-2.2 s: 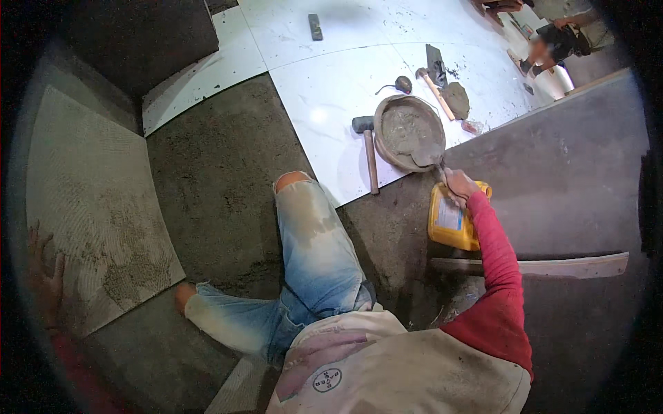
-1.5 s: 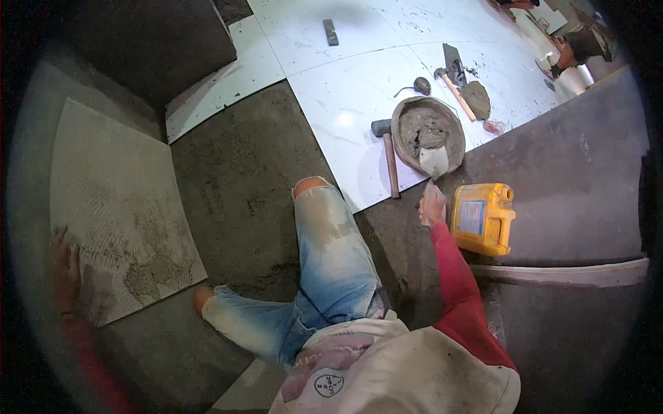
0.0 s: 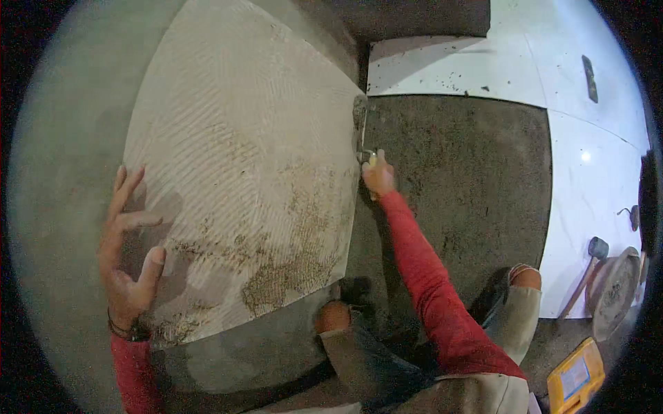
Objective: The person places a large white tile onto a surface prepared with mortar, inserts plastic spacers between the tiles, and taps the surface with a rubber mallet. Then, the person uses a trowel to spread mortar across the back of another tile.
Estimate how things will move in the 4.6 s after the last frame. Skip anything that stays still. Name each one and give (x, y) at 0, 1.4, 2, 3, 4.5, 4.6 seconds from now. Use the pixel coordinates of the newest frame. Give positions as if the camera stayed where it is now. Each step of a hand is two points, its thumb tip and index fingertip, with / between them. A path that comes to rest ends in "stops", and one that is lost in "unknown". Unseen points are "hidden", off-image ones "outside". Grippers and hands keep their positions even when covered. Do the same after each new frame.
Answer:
steel trowel with wooden handle: (363, 137) (229, 90) (338, 123) (350, 135) (614, 309) (609, 310)
large tile with ribbed back: (247, 171) (244, 178) (252, 175) (251, 172) (282, 199) (283, 202)
left hand: (160, 243)/(155, 220) (162, 243)/(158, 224) (160, 248)/(159, 230) (161, 246)/(158, 225) (157, 206)/(152, 159) (159, 206)/(153, 157)
right hand: (365, 163)/(373, 158) (236, 150)/(256, 119) (345, 153)/(352, 142) (352, 161)/(356, 154) (612, 330)/(614, 334) (608, 328)/(609, 333)

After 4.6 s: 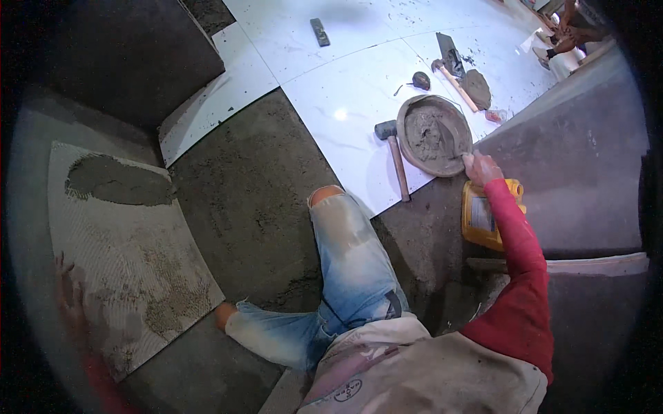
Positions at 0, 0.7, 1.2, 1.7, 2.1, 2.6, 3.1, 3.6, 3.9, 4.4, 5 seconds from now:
steel trowel with wooden handle: (452, 151) (439, 168) (388, 140) (189, 215) (179, 261) (167, 212) (80, 230) (84, 197) (66, 182) (72, 175) (52, 184)
large tile with ribbed back: (129, 254) (134, 250) (114, 251) (104, 249) (108, 261) (104, 254) (89, 264) (84, 272) (83, 271) (83, 271) (89, 269)
left hand: (76, 283)/(64, 257) (75, 282)/(67, 261) (78, 280)/(71, 262) (82, 285)/(74, 265) (79, 292)/(73, 275) (78, 292)/(74, 272) (74, 286)/(57, 256) (76, 291)/(52, 259) (66, 286)/(51, 254) (58, 282)/(47, 251) (48, 273)/(46, 251)
right hand: (467, 159)/(476, 160) (429, 199)/(437, 203) (382, 193)/(382, 192) (206, 235)/(209, 228) (205, 278)/(202, 263) (176, 237)/(177, 234) (101, 263)/(106, 247) (100, 206)/(105, 200) (81, 201)/(87, 191) (88, 193)/(91, 191) (66, 200)/(73, 189)

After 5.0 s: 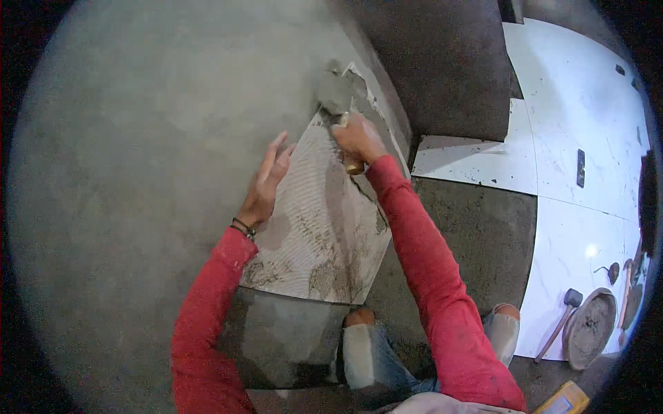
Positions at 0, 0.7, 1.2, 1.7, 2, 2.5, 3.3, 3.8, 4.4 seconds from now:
steel trowel with wooden handle: (335, 97) (379, 108) (389, 159) (362, 110) (359, 135) (361, 128) (374, 201) (326, 153) (373, 312)
large tile with ribbed back: (327, 197) (338, 189) (336, 185) (333, 192) (330, 194) (332, 198) (325, 199) (327, 201) (342, 208)
left hand: (282, 156)/(286, 134) (284, 162)/(286, 137) (281, 166)/(280, 139) (284, 160)/(288, 135) (286, 152)/(291, 131) (284, 150)/(293, 132) (278, 150)/(289, 130) (276, 142)/(290, 126) (282, 150)/(288, 127)
right hand: (342, 124)/(351, 121) (379, 125)/(383, 127) (396, 156)/(397, 161) (367, 138)/(373, 137) (362, 168)/(374, 154) (359, 161)/(366, 155) (364, 231)/(366, 228) (322, 186)/(332, 185) (382, 318)/(390, 304)

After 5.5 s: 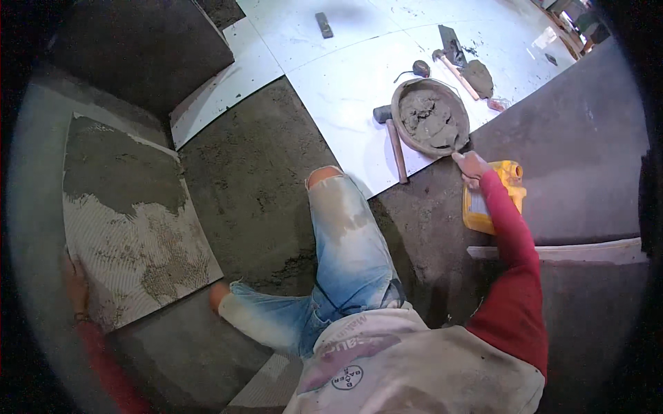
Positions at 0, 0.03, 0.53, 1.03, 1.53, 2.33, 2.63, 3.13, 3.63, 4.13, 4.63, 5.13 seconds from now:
steel trowel with wooden handle: (443, 141) (443, 141) (449, 143) (367, 141) (200, 225) (194, 230) (147, 233) (172, 218) (103, 211) (131, 200) (105, 241) (134, 221)
large tile with ribbed back: (133, 219) (133, 220) (134, 213) (120, 231) (114, 240) (118, 246) (109, 242) (111, 238) (104, 238) (106, 231) (106, 237) (108, 250)
left hand: (75, 259)/(65, 246) (75, 259)/(65, 246) (76, 253)/(66, 243) (73, 254)/(63, 241) (72, 261)/(61, 250) (72, 259)/(63, 248) (70, 251)/(65, 243) (60, 248)/(67, 236) (51, 244)/(69, 228) (55, 241)/(66, 226) (48, 247)/(63, 227) (50, 257)/(60, 236)
right hand: (454, 154)/(465, 171) (453, 154)/(463, 172) (446, 165)/(447, 176) (372, 188)/(371, 180) (217, 241)/(219, 239) (206, 242)/(205, 240) (160, 258)/(163, 248) (181, 252)/(182, 250) (121, 241)/(122, 231) (145, 224)/(148, 221) (128, 270)/(129, 256) (153, 245)/(156, 234)

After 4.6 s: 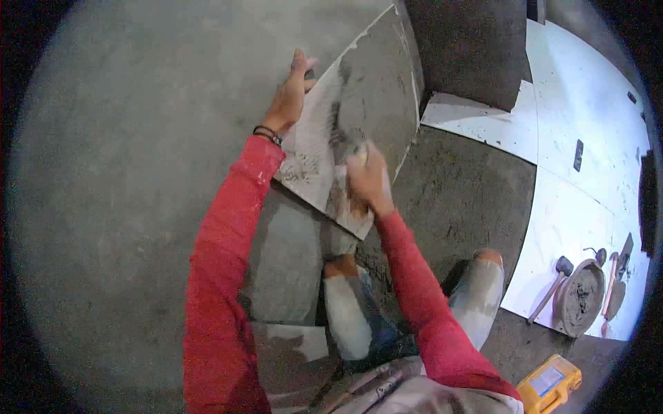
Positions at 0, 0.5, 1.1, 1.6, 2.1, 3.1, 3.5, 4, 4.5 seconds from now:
steel trowel with wooden handle: (350, 119) (370, 134) (389, 206) (392, 183) (400, 180) (340, 191) (339, 124) (358, 92) (326, 137)
large tile with ribbed back: (356, 119) (350, 129) (360, 129) (355, 130) (356, 130) (349, 132) (348, 128) (342, 133) (352, 131)
left hand: (299, 53)/(316, 61) (297, 61)/(310, 62) (301, 54)/(319, 59) (300, 55)/(317, 57) (300, 53)/(318, 61) (303, 59)/(322, 59) (319, 109)/(307, 85) (289, 161)/(284, 147) (313, 182)/(310, 172)
right hand: (345, 160)/(353, 153) (364, 166)/(375, 163) (378, 226)/(375, 225) (387, 200)/(384, 200) (396, 199)/(394, 198) (342, 218)/(347, 206) (346, 151)/(348, 153) (378, 113)/(383, 110) (360, 182)/(362, 164)

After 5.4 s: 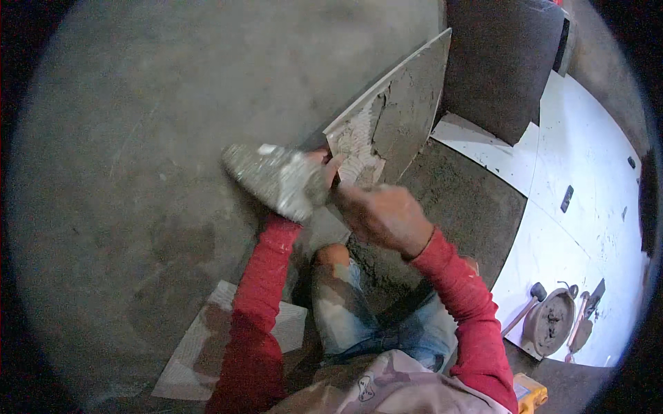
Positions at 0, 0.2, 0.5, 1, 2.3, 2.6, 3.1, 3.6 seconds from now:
steel trowel with wooden handle: (282, 182) (366, 143) (456, 89) (383, 108) (365, 142) (363, 155) (391, 121) (321, 186)
large tile with ribbed back: (387, 124) (387, 126) (386, 129) (391, 127) (395, 126) (397, 124) (387, 123) (372, 135)
left hand: (343, 162)/(341, 157) (337, 161)/(329, 162) (345, 157)/(337, 160) (350, 160)/(344, 160) (343, 166)/(334, 166) (338, 158)/(332, 166) (322, 149)/(322, 155) (306, 137)/(308, 144)
right hand: (361, 208)/(358, 188) (398, 196)/(397, 180) (458, 137)/(465, 125) (410, 157)/(415, 142) (387, 166)/(386, 167) (371, 188)/(371, 184) (388, 147)/(387, 153) (341, 208)/(341, 208)

